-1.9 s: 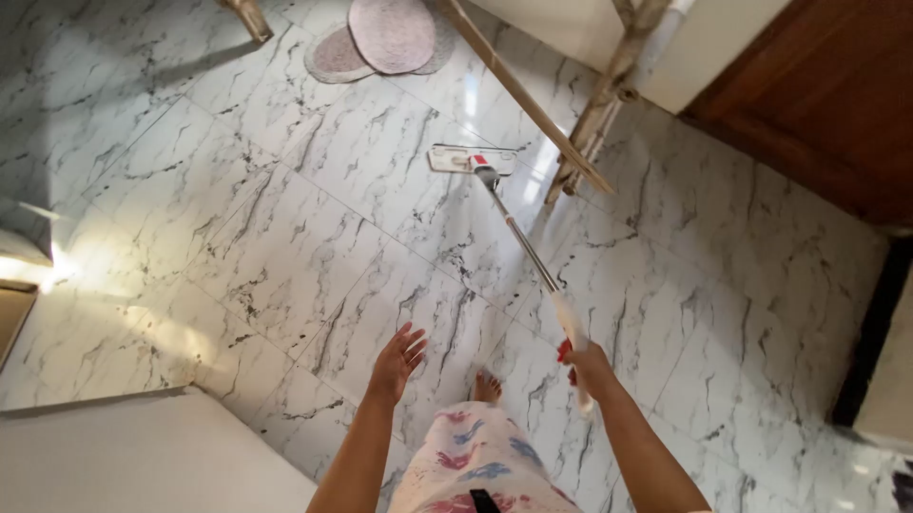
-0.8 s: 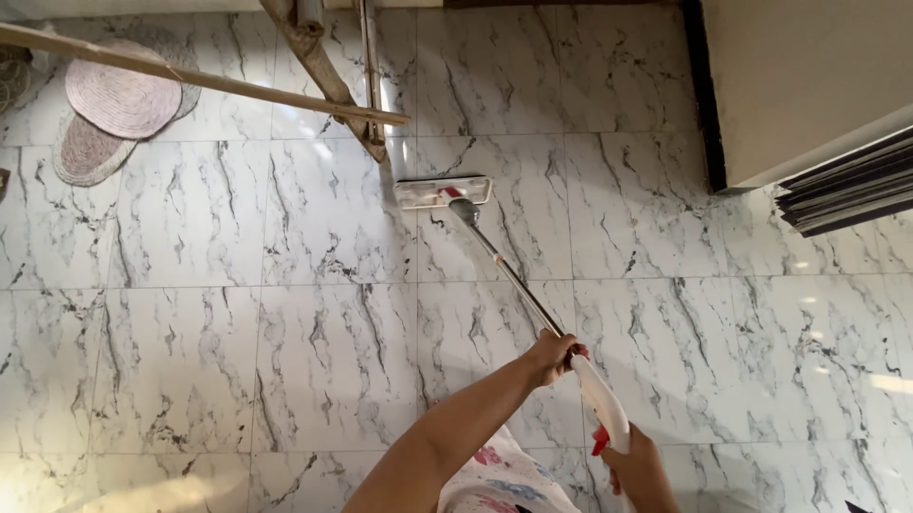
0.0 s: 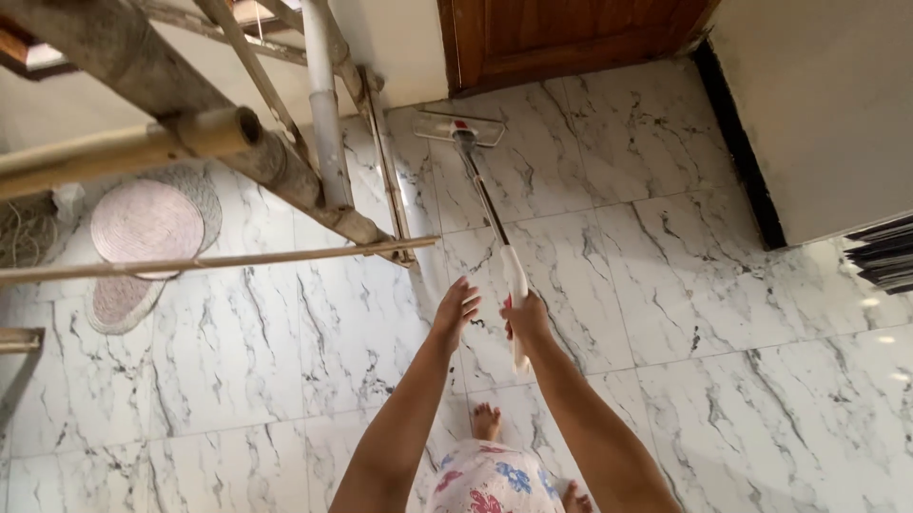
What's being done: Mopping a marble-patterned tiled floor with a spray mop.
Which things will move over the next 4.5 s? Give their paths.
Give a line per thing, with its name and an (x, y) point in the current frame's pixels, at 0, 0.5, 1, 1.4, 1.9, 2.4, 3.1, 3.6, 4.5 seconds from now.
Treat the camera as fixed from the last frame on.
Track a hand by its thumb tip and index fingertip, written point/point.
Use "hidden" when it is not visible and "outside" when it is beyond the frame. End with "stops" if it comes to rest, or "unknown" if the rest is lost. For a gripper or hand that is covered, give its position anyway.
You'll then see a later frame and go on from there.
white and red spray mop: (498, 231) (562, 275) (551, 275) (541, 276) (639, 360) (748, 498) outside outside outside
left hand: (463, 282)/(467, 276) (488, 300)/(494, 297) (565, 353)/(567, 345) (552, 302)/(537, 282) (638, 402)/(627, 381) outside/(706, 502) outside outside outside
right hand: (502, 314)/(509, 307) (615, 392)/(618, 383) unknown

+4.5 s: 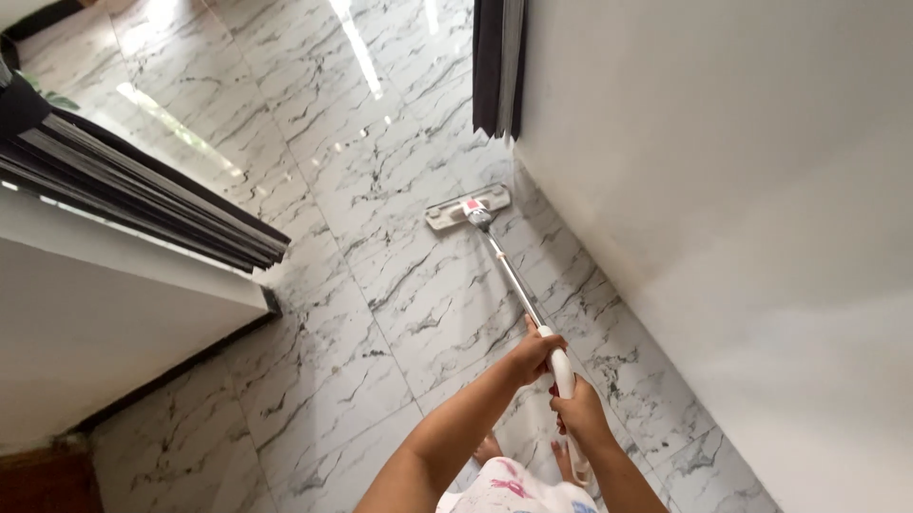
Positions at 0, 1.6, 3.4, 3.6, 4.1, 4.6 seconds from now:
white and red spray mop: (525, 299) (607, 153) (549, 87) (538, 91) (533, 163) (538, 208)
left hand: (564, 344)/(518, 319) (619, 108)/(621, 138) (579, 47)/(577, 59) (572, 47)/(567, 58) (531, 157)/(527, 156) (561, 230)/(535, 216)
right hand: (550, 401)/(551, 386) (638, 113)/(627, 140) unknown

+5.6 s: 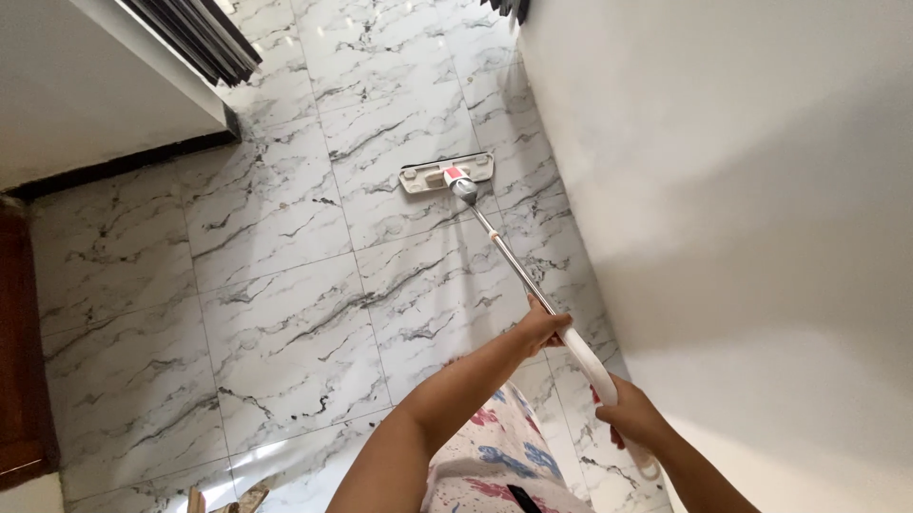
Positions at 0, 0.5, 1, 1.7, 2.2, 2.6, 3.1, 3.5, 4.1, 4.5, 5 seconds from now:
white and red spray mop: (531, 285) (490, 238) (515, 320) (493, 305) (569, 452) (532, 423) outside outside outside outside outside
left hand: (571, 318)/(527, 296) (516, 259)/(484, 239) (541, 340)/(502, 315) (425, 491)/(424, 461) outside outside outside outside outside outside outside
right hand: (597, 413)/(595, 386) (533, 335)/(528, 321) (566, 441)/(560, 421) (502, 362)/(506, 357) outside (566, 488)/(565, 481) outside outside outside outside outside

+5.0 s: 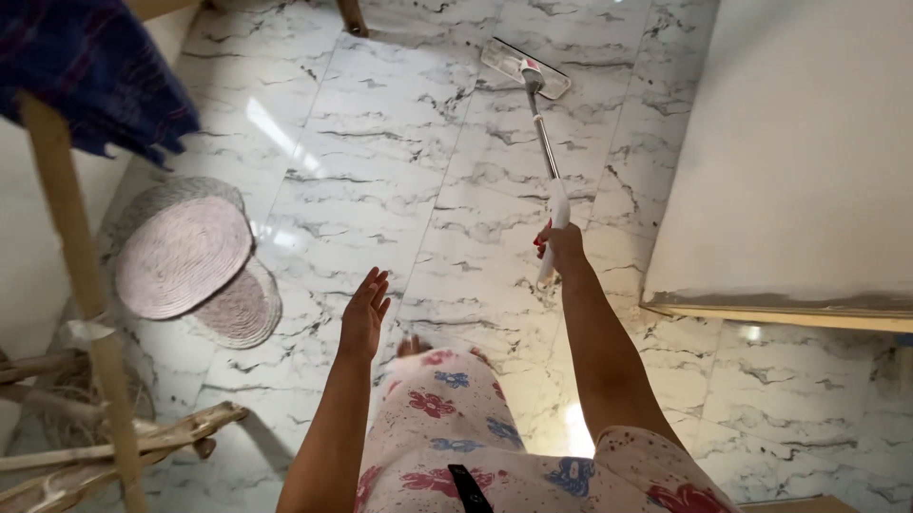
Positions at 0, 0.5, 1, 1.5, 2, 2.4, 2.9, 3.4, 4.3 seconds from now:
white and red spray mop: (548, 157) (526, 297) (452, 294) (442, 381) (432, 463) (423, 372) outside (429, 479) outside
left hand: (373, 285)/(377, 268) (331, 341)/(341, 320) (259, 437)/(273, 411) (264, 466)/(279, 438) outside/(286, 486) outside outside outside outside
right hand: (542, 233)/(546, 227) (536, 411)/(542, 397) (444, 368)/(451, 366) (442, 477)/(450, 469) outside (413, 452)/(428, 437) outside outside outside

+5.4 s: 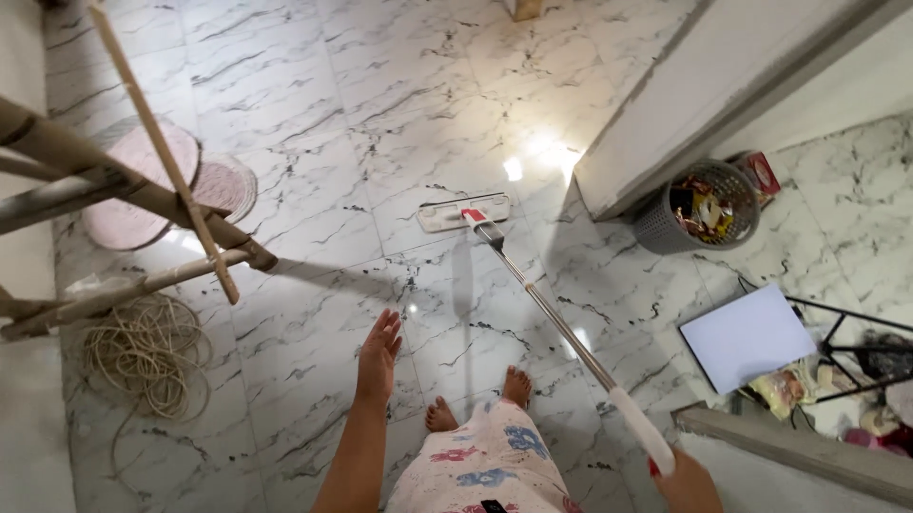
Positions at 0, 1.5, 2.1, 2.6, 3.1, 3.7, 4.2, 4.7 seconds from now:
white and red spray mop: (564, 328) (596, 281) (554, 205) (597, 302) (554, 231) (585, 317) (546, 229) (587, 371)
left hand: (386, 326)/(388, 309) (418, 318)/(419, 298) (418, 340)/(417, 319) (435, 354)/(438, 333) (425, 379)/(427, 354) (422, 388)/(425, 361) (406, 408)/(409, 382) (431, 444)/(437, 411)
right hand: (646, 471)/(651, 454) (613, 384)/(621, 376) (546, 250)/(555, 253) (639, 401)/(640, 392) (573, 279)/(574, 279) (616, 404)/(610, 379) (557, 292)/(558, 283) (617, 471)/(614, 453)

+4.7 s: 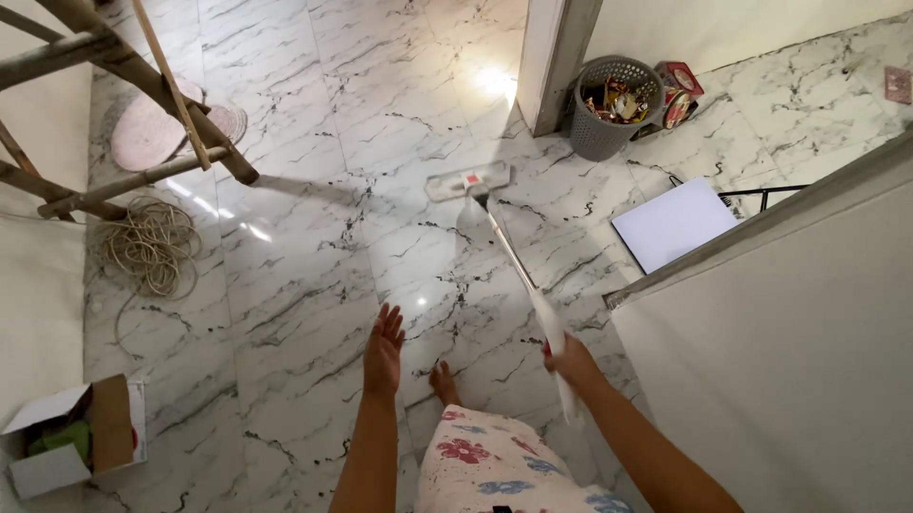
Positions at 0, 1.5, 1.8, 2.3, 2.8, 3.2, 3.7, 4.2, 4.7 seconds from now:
white and red spray mop: (525, 279) (537, 338) (506, 284) (518, 261) (546, 360) (519, 234) (439, 314) (421, 416) (335, 257)
left hand: (377, 321)/(387, 302) (378, 359)/(393, 337) (362, 403)/(376, 381) (411, 390)/(423, 372) (453, 385)/(466, 367) (347, 468)/(359, 440) outside/(295, 482) outside/(260, 493) (202, 487)/(221, 463)
right hand: (546, 364)/(546, 351) (576, 455)/(574, 433) (524, 364)/(526, 354) (528, 346)/(532, 334) (598, 478)/(595, 458) (532, 289)/(538, 283) (450, 380)/(455, 374) (492, 509)/(489, 478) (374, 307)/(380, 302)

